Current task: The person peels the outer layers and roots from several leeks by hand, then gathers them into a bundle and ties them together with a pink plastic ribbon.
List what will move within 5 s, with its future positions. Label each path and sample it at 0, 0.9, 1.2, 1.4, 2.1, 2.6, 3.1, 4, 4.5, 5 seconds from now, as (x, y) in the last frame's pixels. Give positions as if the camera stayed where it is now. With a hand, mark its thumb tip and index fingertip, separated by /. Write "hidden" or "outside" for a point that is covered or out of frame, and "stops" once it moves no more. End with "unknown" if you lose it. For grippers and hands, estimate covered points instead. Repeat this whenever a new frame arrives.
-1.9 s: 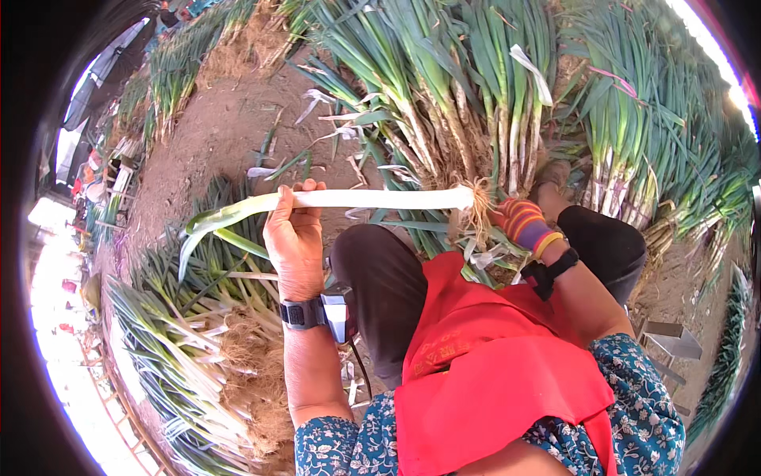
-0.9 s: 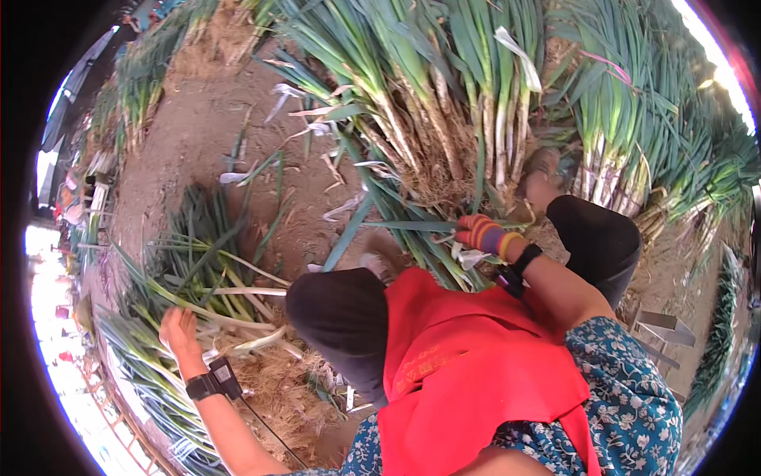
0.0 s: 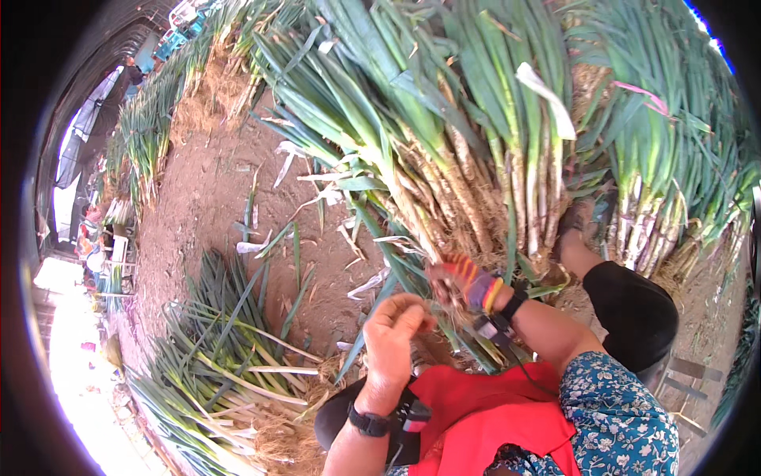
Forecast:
long leek: (386, 173) (427, 273) (420, 278) (402, 301) (389, 324) (379, 325) (323, 315) (336, 332) (329, 345) (342, 354)
left hand: (419, 306)/(424, 299) (429, 265)/(426, 252) (424, 291)/(407, 261) (410, 302)/(379, 276) (404, 373)/(399, 324) (387, 343)/(369, 311) (299, 352)/(306, 331) (275, 369)/(319, 350) (237, 393)/(299, 373) (249, 372)/(301, 356)
right hand: (435, 273)/(441, 276) (533, 379)/(543, 356) (469, 333)/(485, 298) (459, 338)/(464, 331) (467, 362)/(455, 323) (412, 366)/(393, 338) (530, 353)/(534, 329) (439, 353)/(438, 344) (529, 334)/(531, 329) (428, 403)/(416, 380)

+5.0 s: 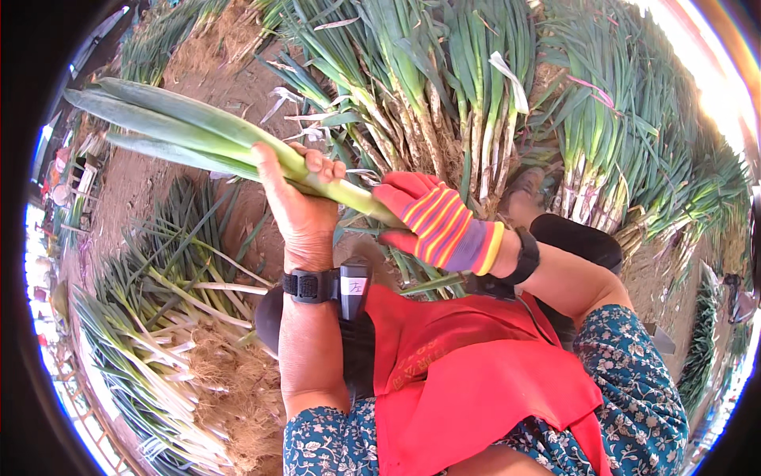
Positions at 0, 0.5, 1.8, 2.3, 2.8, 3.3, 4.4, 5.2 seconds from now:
long leek: (323, 183) (312, 183) (326, 176) (299, 172) (314, 161) (344, 169) (296, 170) (332, 177)
left hand: (253, 152)/(301, 150) (286, 164)/(295, 164) (328, 169)/(319, 158) (278, 162)/(272, 160) (307, 149)/(325, 148) (331, 150)/(336, 140) (269, 155)/(264, 155) (346, 158)/(348, 166)
right hand: (391, 239)/(385, 202) (411, 250)/(413, 247) (412, 184)/(418, 179) (488, 244)/(485, 233) (474, 207)/(479, 186) (377, 179)/(367, 157) (524, 253)/(523, 241) (426, 200)/(427, 184)

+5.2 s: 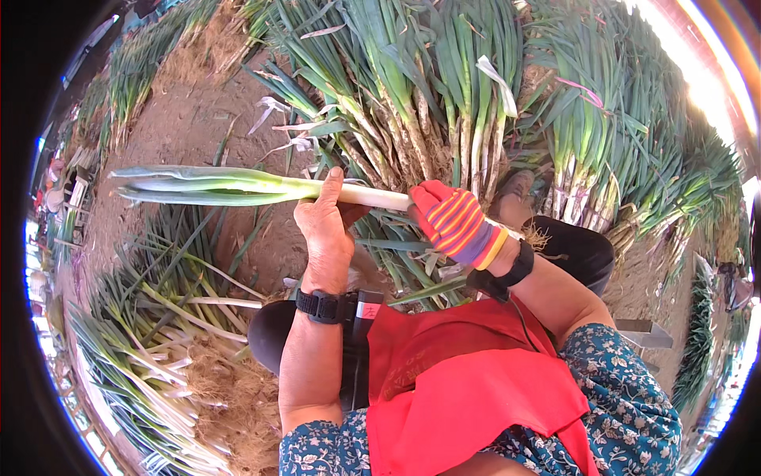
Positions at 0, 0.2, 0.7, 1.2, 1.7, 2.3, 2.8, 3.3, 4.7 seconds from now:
long leek: (321, 190) (322, 191) (341, 186) (318, 175) (289, 195) (312, 179) (276, 188) (280, 207) (239, 277)
left hand: (335, 170)/(338, 178) (339, 174)/(340, 182) (367, 181)/(369, 179) (323, 171)/(342, 169) (275, 176)/(284, 176) (375, 193)/(368, 190) (359, 199)/(352, 193) (300, 203)/(299, 193) (314, 295)/(298, 265)
right hand: (417, 211)/(417, 194) (421, 208)/(421, 199) (419, 222)/(426, 220) (446, 275)/(451, 269) (430, 251)/(434, 224) (422, 231)/(420, 217) (459, 216)/(466, 214) (457, 249)/(455, 225) (404, 243)/(408, 236)

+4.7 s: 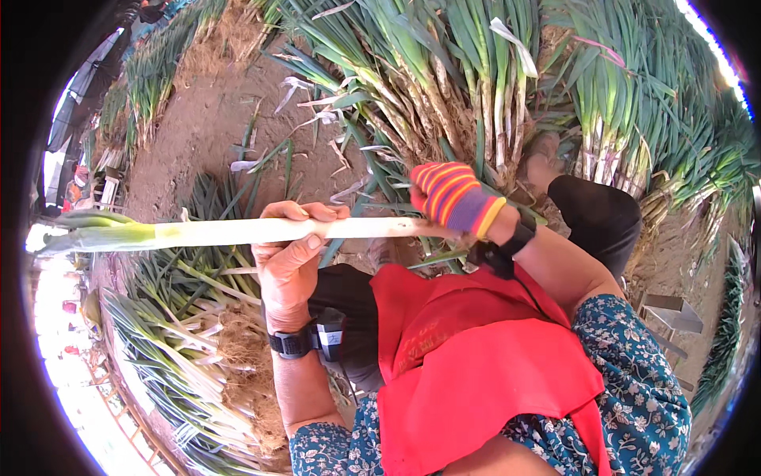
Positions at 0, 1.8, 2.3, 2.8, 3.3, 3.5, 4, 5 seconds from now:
long leek: (256, 231) (268, 248) (275, 240) (274, 222) (279, 207) (279, 207) (284, 213) (273, 219)
left hand: (318, 239)/(304, 213) (303, 263)/(285, 235) (314, 253)/(297, 226) (332, 232)/(319, 208) (339, 207)/(328, 188) (337, 209)/(327, 189) (316, 208)/(304, 193) (322, 218)/(309, 199)
right hand: (421, 199)/(424, 192) (395, 254)/(388, 229) (408, 250)/(411, 234) (409, 242)/(405, 217) (411, 233)/(414, 219) (447, 240)/(452, 233) (467, 200)/(461, 169) (494, 210)/(501, 207)

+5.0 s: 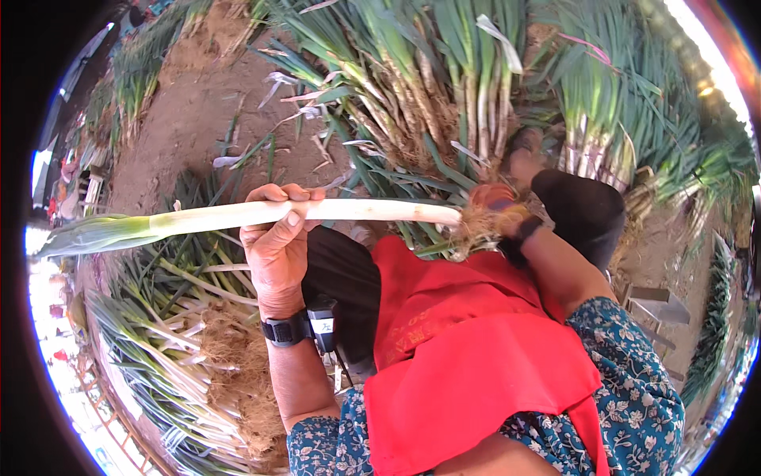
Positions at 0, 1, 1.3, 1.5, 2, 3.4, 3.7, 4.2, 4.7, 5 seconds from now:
thick leafy leek: (404, 65) (404, 65) (400, 52) (394, 51) (437, 37) (356, 111) (349, 99) (379, 51) (360, 123) (353, 126)
left hand: (305, 212)/(291, 192) (257, 172)/(257, 166) (387, 152)/(391, 146) (406, 142)/(409, 143) (407, 77)/(414, 80) (354, 120)/(346, 100) (336, 99)/(332, 93) (395, 128)/(387, 124) (353, 114)/(355, 98) (358, 121)/(355, 104)
right hand: (476, 205)/(482, 202) (434, 151)/(443, 145) (423, 147)/(435, 145) (404, 176)/(405, 170) (471, 218)/(467, 217) (435, 240)/(430, 221) (434, 204)/(435, 188) (456, 173)/(457, 158) (391, 135)/(380, 106) (384, 132)/(364, 114)

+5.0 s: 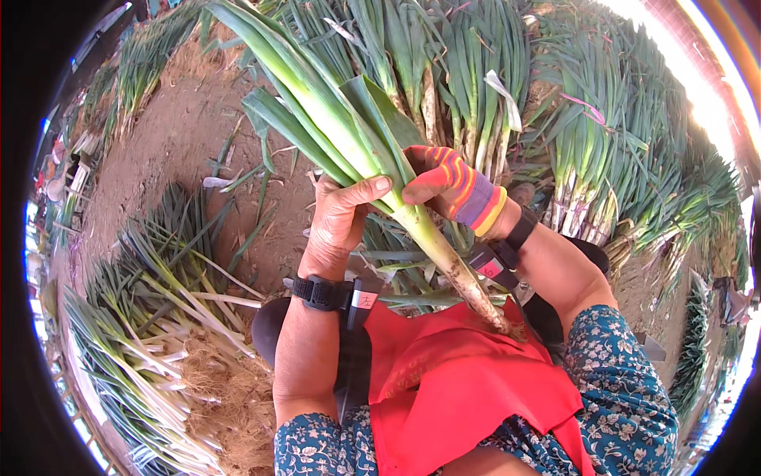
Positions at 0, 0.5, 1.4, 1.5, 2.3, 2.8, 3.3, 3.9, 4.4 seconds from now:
thick leafy leek: (383, 184) (382, 186) (288, 185) (294, 185) (353, 141) (340, 155) (288, 196) (299, 295) (167, 320)
left hand: (386, 179)/(380, 158) (373, 170)/(365, 152) (259, 171)/(259, 160) (267, 173)/(266, 160) (401, 194)/(397, 173) (413, 183)/(410, 174) (332, 173)/(324, 186) (367, 256)/(356, 260) (131, 256)/(131, 292)
right hand: (411, 194)/(386, 168) (396, 189)/(393, 163) (515, 241)/(522, 223) (502, 218)/(509, 197) (437, 255)/(435, 237) (428, 233)/(433, 192) (451, 257)/(446, 256) (452, 261)/(453, 260) (489, 269)/(491, 262)

